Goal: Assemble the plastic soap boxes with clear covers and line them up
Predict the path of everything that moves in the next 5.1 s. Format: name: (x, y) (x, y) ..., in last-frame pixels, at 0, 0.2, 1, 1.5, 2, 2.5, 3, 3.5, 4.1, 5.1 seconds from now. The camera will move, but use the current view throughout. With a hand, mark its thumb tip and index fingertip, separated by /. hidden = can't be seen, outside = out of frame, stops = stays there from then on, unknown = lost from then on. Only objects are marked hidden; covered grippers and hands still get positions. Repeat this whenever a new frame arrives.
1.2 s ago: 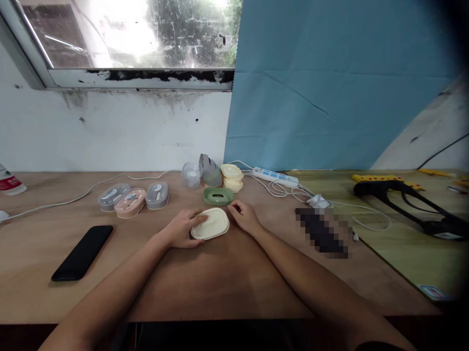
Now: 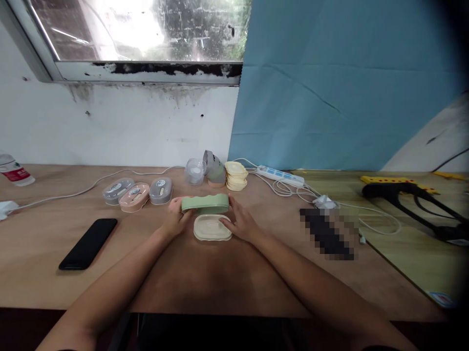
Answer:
green slotted soap box tray: (205, 203) (211, 207) (213, 216) (213, 222) (213, 223) (212, 221) stops
clear plastic soap box cover: (194, 168) (194, 168) (194, 168) (194, 168) (194, 168) (194, 168) (196, 169) (200, 158) (209, 201) (213, 212)
left hand: (193, 207)/(194, 199) (199, 209)/(194, 191) (206, 232)/(204, 207) (205, 236)/(207, 212) (203, 239)/(206, 211) (195, 183)/(194, 173) (193, 174)/(194, 175) (198, 163)/(191, 164) (189, 197)/(190, 211) (202, 206)/(205, 202)
right hand: (221, 219)/(228, 193) (222, 217)/(236, 194) (225, 235)/(221, 204) (225, 243)/(219, 213) (224, 243)/(215, 208) (222, 241)/(215, 205) (222, 240)/(215, 206) (222, 239)/(215, 205) (223, 221)/(235, 185) (222, 228)/(220, 202)

